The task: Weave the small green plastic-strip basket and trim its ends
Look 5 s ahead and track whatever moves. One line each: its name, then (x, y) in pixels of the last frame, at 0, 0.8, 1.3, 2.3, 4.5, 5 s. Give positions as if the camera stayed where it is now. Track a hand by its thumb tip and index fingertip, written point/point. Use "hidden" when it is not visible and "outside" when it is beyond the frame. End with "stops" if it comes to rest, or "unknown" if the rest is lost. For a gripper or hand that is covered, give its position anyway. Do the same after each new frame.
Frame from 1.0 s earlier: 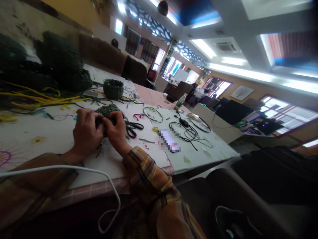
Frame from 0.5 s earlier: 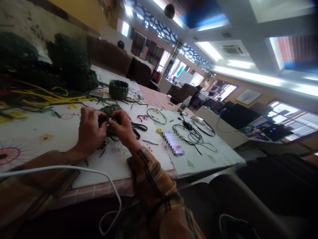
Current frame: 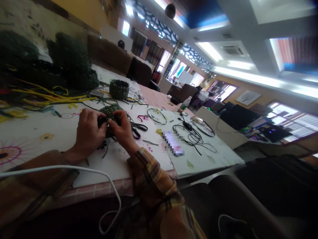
left hand: (106, 122)/(105, 117) (107, 123)/(108, 107) (105, 118)/(107, 110) stops
right hand: (108, 121)/(113, 115) (109, 122)/(111, 115) (111, 118)/(119, 113) (110, 120)/(114, 123) stops

